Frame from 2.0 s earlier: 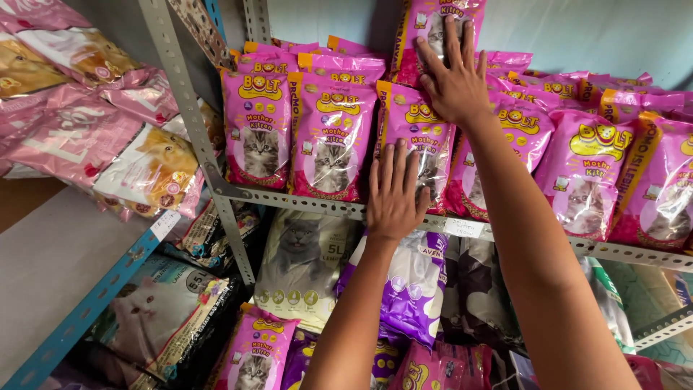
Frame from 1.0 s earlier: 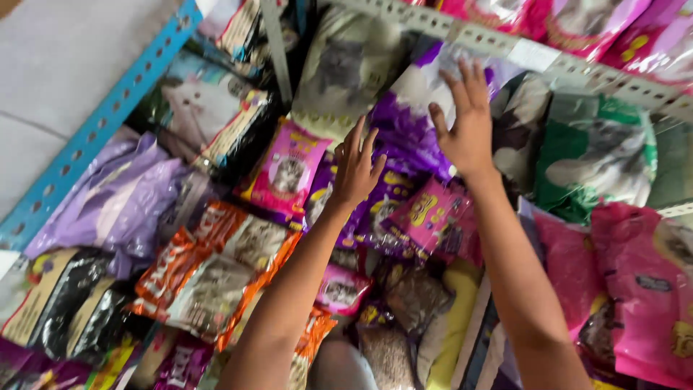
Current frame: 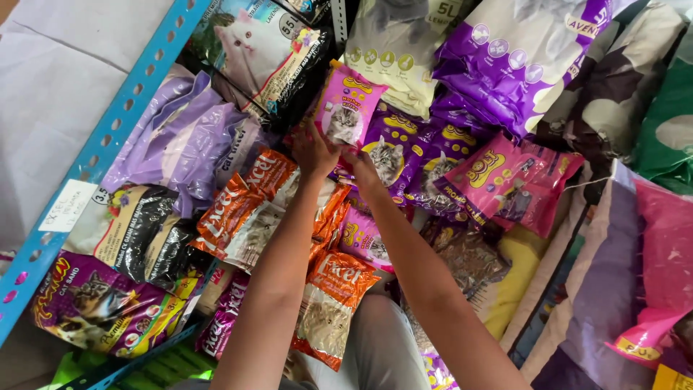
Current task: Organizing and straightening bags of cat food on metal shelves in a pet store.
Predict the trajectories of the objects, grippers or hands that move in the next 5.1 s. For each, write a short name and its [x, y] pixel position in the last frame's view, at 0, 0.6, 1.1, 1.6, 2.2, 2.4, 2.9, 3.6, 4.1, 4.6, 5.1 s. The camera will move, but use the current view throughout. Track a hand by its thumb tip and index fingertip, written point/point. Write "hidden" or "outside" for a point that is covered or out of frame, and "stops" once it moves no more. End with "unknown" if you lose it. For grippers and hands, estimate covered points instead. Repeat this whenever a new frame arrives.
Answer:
pink Bolt kitten food bag with orange strip: [344, 114] [359, 138] [367, 147] [377, 140] [440, 52] outside outside outside outside outside outside
left hand: [341, 147]/[310, 119] [347, 163]/[329, 149] [358, 168]/[340, 151] [378, 159]/[365, 138] [424, 58]/[421, 28] outside outside outside outside outside outside
right hand: [343, 150]/[352, 151] [355, 163]/[364, 159] [365, 168]/[377, 162] [390, 162]/[401, 143] [452, 97]/[521, 25] [446, 95]/outside outside outside outside outside outside

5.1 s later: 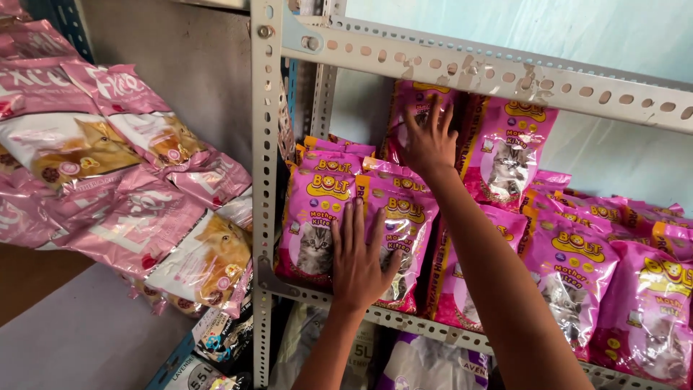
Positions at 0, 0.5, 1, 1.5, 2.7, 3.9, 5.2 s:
pink Bolt kitten food bag: outside outside outside outside outside outside [425, 137]
left hand: [399, 249]/[383, 207] [399, 249]/[383, 206] [390, 255]/[376, 217] [356, 362]/[351, 332] outside outside [381, 280]/[370, 238]
right hand: [394, 139]/[406, 109] [401, 154]/[393, 130] [398, 227]/[397, 191] [386, 314]/[385, 278] outside outside [416, 151]/[407, 120]

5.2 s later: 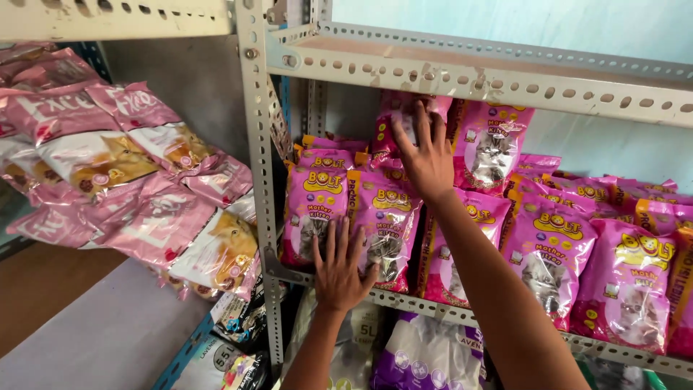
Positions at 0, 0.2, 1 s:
left hand: [376, 264]/[364, 227] [378, 264]/[365, 225] [390, 263]/[385, 220]
right hand: [406, 146]/[394, 119] [399, 174]/[394, 121] [385, 154]/[389, 118]

